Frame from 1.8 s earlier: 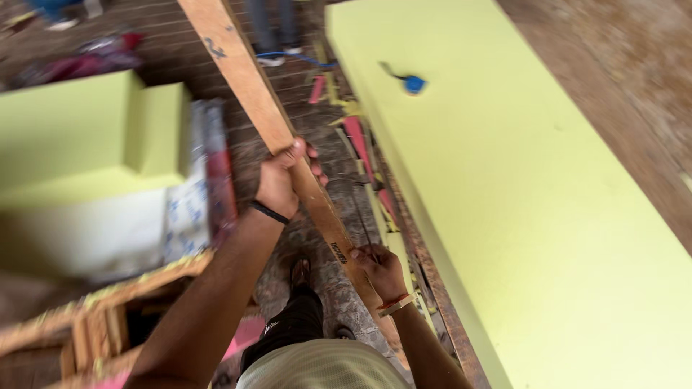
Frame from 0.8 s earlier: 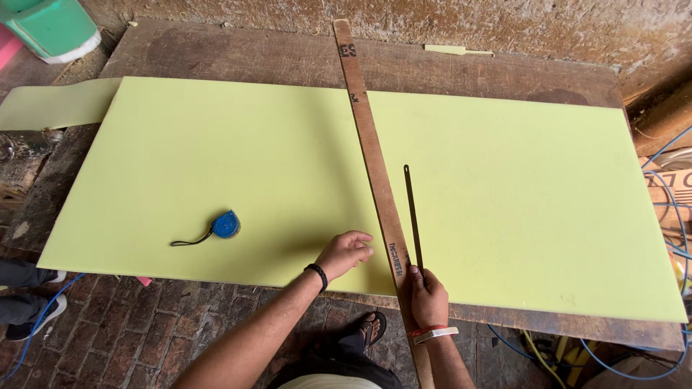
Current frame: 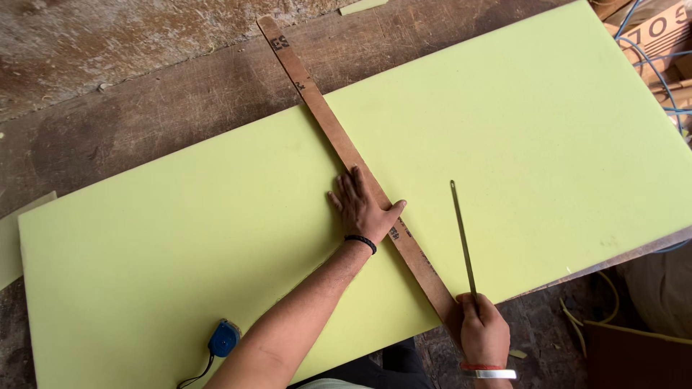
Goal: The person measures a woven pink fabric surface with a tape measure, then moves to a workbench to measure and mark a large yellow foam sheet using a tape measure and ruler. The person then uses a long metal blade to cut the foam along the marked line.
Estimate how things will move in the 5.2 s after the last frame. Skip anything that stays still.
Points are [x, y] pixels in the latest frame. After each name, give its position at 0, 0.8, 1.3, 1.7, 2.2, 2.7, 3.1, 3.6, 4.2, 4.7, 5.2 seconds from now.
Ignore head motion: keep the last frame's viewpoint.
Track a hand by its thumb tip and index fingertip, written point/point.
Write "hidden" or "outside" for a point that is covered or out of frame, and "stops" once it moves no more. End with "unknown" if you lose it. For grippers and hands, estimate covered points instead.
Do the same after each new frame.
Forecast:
long wooden straightedge: [378, 200] [372, 209] [374, 207] [372, 207] [380, 228] [382, 232] [380, 235] [366, 194] [366, 184] [370, 194] [376, 215]
long metal blade: [464, 246] [430, 266] [430, 260] [425, 256] [432, 261] [432, 260] [438, 265] [425, 169] [336, 90] [354, 133] [380, 194]
left hand: [400, 204]/[355, 166] [370, 187]/[341, 156] [388, 197]/[360, 161] [384, 196]/[358, 160] [382, 198]/[359, 162] [382, 198]/[358, 164] [383, 200]/[359, 165] [371, 208]/[343, 147] [374, 215]/[347, 155] [374, 215]/[350, 160] [380, 236]/[356, 184]
right hand: [466, 295]/[461, 296] [435, 323]/[436, 324] [434, 315]/[434, 313] [429, 314]/[429, 311] [434, 317]/[432, 318] [434, 319]/[434, 320] [449, 316]/[449, 318] [433, 215]/[435, 200] [350, 129]/[348, 105] [363, 168]/[360, 140] [388, 227]/[383, 201]

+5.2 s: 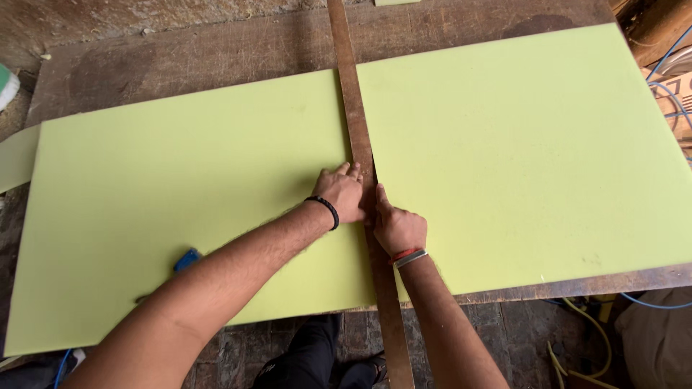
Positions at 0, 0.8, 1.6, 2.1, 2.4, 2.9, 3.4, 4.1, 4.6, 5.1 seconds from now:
long wooden straightedge: [369, 200] [375, 251] [375, 208] [368, 170] [367, 172] [377, 238] [378, 252] [375, 201] outside outside
long metal blade: [376, 178] [399, 322] [393, 186] [361, 86] [366, 114] [394, 277] outside [468, 297] outside outside
left hand: [368, 221]/[357, 166] [364, 237]/[352, 202] [377, 259]/[365, 182] [375, 267]/[361, 194] [375, 264]/[359, 191] [372, 254]/[362, 177] [374, 248]/[358, 174] [383, 186]/[354, 170] outside outside
right hand: [377, 213]/[378, 187] [404, 380]/[409, 345] [404, 247]/[408, 221] [366, 115]/[365, 96] [369, 138]/[367, 118] [399, 320]/[399, 289] outside [442, 354]/[436, 355] outside outside

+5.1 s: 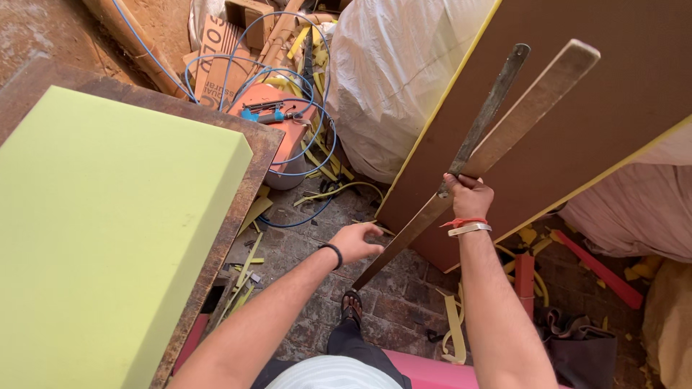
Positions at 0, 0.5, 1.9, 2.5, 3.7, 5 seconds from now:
long wooden straightedge: [460, 182] [483, 168] hidden hidden hidden hidden
long metal blade: [487, 117] [505, 115] outside outside outside [77, 273]
blue tape measure: hidden hidden hidden outside hidden [49, 355]
large yellow foam sheet: [103, 249] [103, 249] [103, 249] [129, 340] outside [21, 354]
left hand: [380, 251]/[377, 233] [296, 267]/[291, 259] outside outside outside [97, 336]/[77, 334]
right hand: [446, 176]/[452, 174] [477, 152]/[479, 155] [13, 302]/[21, 304] outside outside [120, 300]/[134, 293]

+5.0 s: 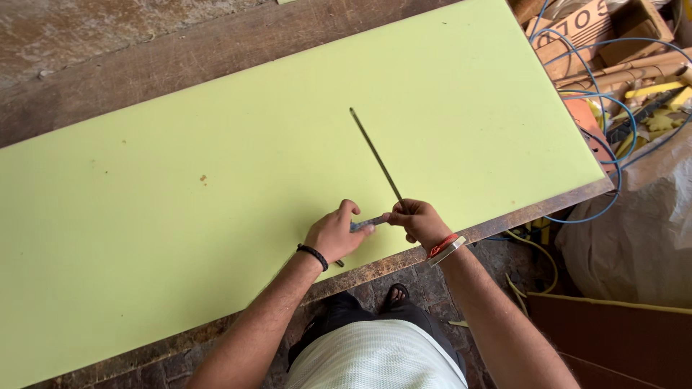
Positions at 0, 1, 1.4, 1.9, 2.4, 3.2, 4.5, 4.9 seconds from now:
long metal blade: [382, 168] [574, 120] [420, 146] [322, 175] [367, 188] [363, 245] stops
blue tape measure: [355, 228] [284, 223] [291, 224] [308, 211] [284, 227] stops
left hand: [363, 230]/[350, 211] [295, 221]/[290, 221] [300, 218]/[296, 217] [308, 208]/[306, 211] [283, 227]/[283, 229] stops
right hand: [388, 215]/[396, 217] [553, 134]/[562, 135] [435, 179]/[438, 179] [347, 195]/[353, 189] [368, 215]/[371, 215] [374, 273]/[376, 252] [368, 272]/[367, 246] [369, 272]/[367, 246]

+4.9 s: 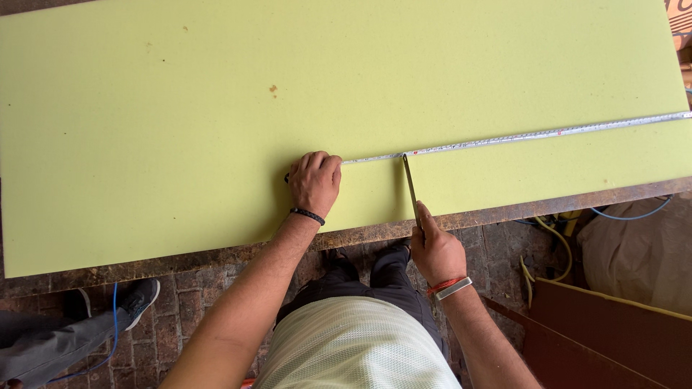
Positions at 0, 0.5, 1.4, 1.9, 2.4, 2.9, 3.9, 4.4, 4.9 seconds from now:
long metal blade: [413, 200] [411, 200] [413, 201] [464, 190] [441, 139] [413, 112] [395, 109] [395, 114] [396, 123]
blue tape measure: [336, 164] [336, 163] [338, 163] [368, 146] [348, 35] [336, 24] [342, 31] stops
left hand: [336, 166]/[336, 164] [337, 166]/[336, 164] [338, 166]/[337, 164] [364, 144]/[364, 148] [344, 41]/[342, 43] [337, 30]/[335, 33] [344, 41]/[341, 42] stops
right hand: [418, 229]/[420, 203] [415, 230]/[418, 206] [423, 234]/[422, 214] [456, 194]/[464, 179] [436, 128]/[438, 126] [406, 89]/[413, 63] [392, 86]/[389, 62] [391, 86]/[387, 64] [392, 89]/[388, 69]

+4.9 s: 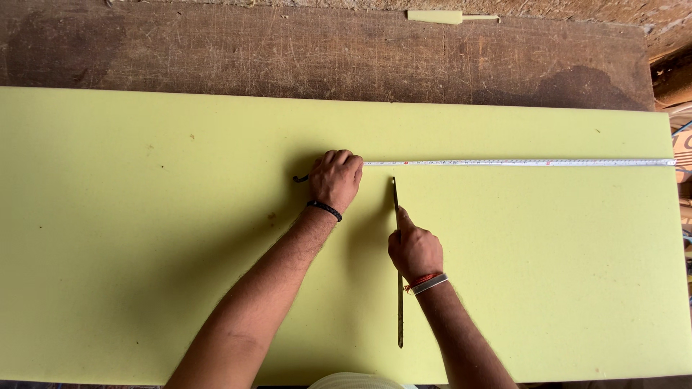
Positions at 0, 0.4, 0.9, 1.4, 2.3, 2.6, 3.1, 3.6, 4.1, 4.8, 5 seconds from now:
long wooden straightedge: outside outside outside outside outside outside outside outside outside [350, 252] [359, 258]
long metal blade: [398, 261] [395, 260] [413, 297] [421, 288] [446, 358] outside outside outside outside [414, 357] [446, 364]
blue tape measure: [359, 164] [357, 162] [358, 172] [367, 181] [258, 277] stops
left hand: [359, 166]/[356, 166] [358, 163]/[355, 163] [356, 168]/[353, 170] [363, 171]/[362, 173] [322, 266]/[312, 238] [410, 353]/[417, 332] outside outside outside [367, 317]/[376, 311] [363, 265]/[370, 265]
right hand: [399, 226]/[400, 201] [400, 232]/[398, 207] [406, 264]/[412, 235] [420, 266]/[431, 241] [432, 348]/[433, 339] outside outside outside outside [423, 379]/[417, 362] [429, 385]/[417, 374]

